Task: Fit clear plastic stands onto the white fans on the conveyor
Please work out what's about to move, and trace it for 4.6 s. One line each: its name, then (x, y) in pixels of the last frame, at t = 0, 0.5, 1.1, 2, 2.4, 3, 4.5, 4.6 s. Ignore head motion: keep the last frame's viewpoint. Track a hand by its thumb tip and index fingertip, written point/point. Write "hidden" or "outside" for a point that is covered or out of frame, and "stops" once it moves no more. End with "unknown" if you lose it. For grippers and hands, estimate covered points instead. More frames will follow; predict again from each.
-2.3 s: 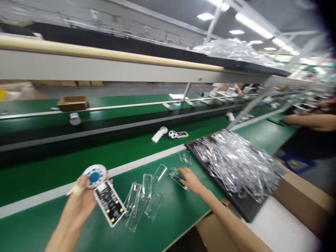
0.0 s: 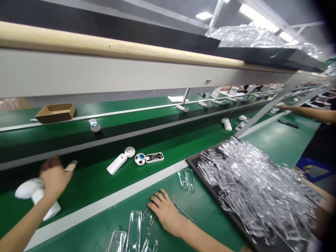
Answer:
white fan with blue center: (38, 197) (26, 219) (26, 219) hidden hidden hidden hidden hidden
white fan with blue center: (121, 160) (115, 158) (99, 199) (89, 209) (10, 213) stops
white soccer-ball pattern fan: (149, 159) (149, 159) (149, 159) (149, 159) (149, 159) (119, 192) (96, 163) (96, 163)
clear plastic stand: (47, 205) (9, 230) (9, 230) hidden hidden hidden hidden hidden
clear plastic stand: (151, 214) (136, 212) (110, 209) (106, 216) (26, 206) (26, 206) hidden hidden
clear plastic stand: (184, 213) (184, 213) (184, 213) (184, 213) (175, 210) (129, 198) (104, 166) (104, 166)
bunch of clear plastic stands: (132, 237) (132, 237) (132, 237) (132, 237) (132, 237) (132, 237) (132, 237) outside
left hand: (80, 160)/(69, 157) (123, 156)/(123, 146) (84, 188)/(94, 165) (92, 198)/(94, 193) (81, 177)/(72, 179) (114, 180)/(111, 171) (110, 212)/(91, 201) outside/(101, 236)

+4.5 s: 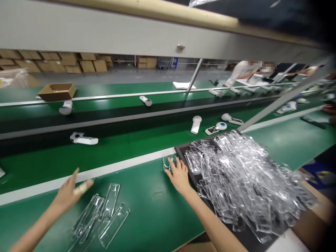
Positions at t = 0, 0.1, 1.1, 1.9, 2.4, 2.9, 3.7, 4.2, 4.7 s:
white fan with blue center: (196, 125) (196, 125) (196, 125) (196, 125) (191, 129) (186, 134) (141, 162) (127, 187) (108, 145)
clear plastic stand: hidden hidden hidden hidden hidden (181, 172) (146, 169) (137, 187) (106, 154)
bunch of clear plastic stands: (102, 217) (105, 217) (169, 179) hidden hidden (178, 171) stops
left hand: (92, 181)/(79, 170) (98, 219)/(85, 198) (149, 185)/(146, 178) (172, 134)/(163, 129) unknown
right hand: (168, 169)/(169, 158) (165, 170)/(166, 160) (170, 178)/(169, 177) unknown

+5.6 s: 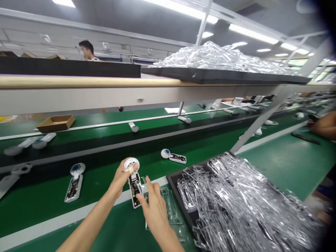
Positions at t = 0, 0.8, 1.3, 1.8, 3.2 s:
white fan with blue center: (134, 182) (116, 194) (93, 208) (102, 217) (70, 172)
white fan with blue center: (174, 156) (174, 156) (174, 156) (174, 156) (126, 169)
clear plastic stand: (142, 189) (124, 202) (105, 213) (122, 207) (70, 178)
left hand: (137, 163)/(132, 159) (123, 177)/(117, 173) (119, 197)/(122, 191) (126, 209)/(126, 201) (123, 158)/(116, 156)
right hand: (140, 194)/(145, 177) (129, 203)/(133, 183) unknown

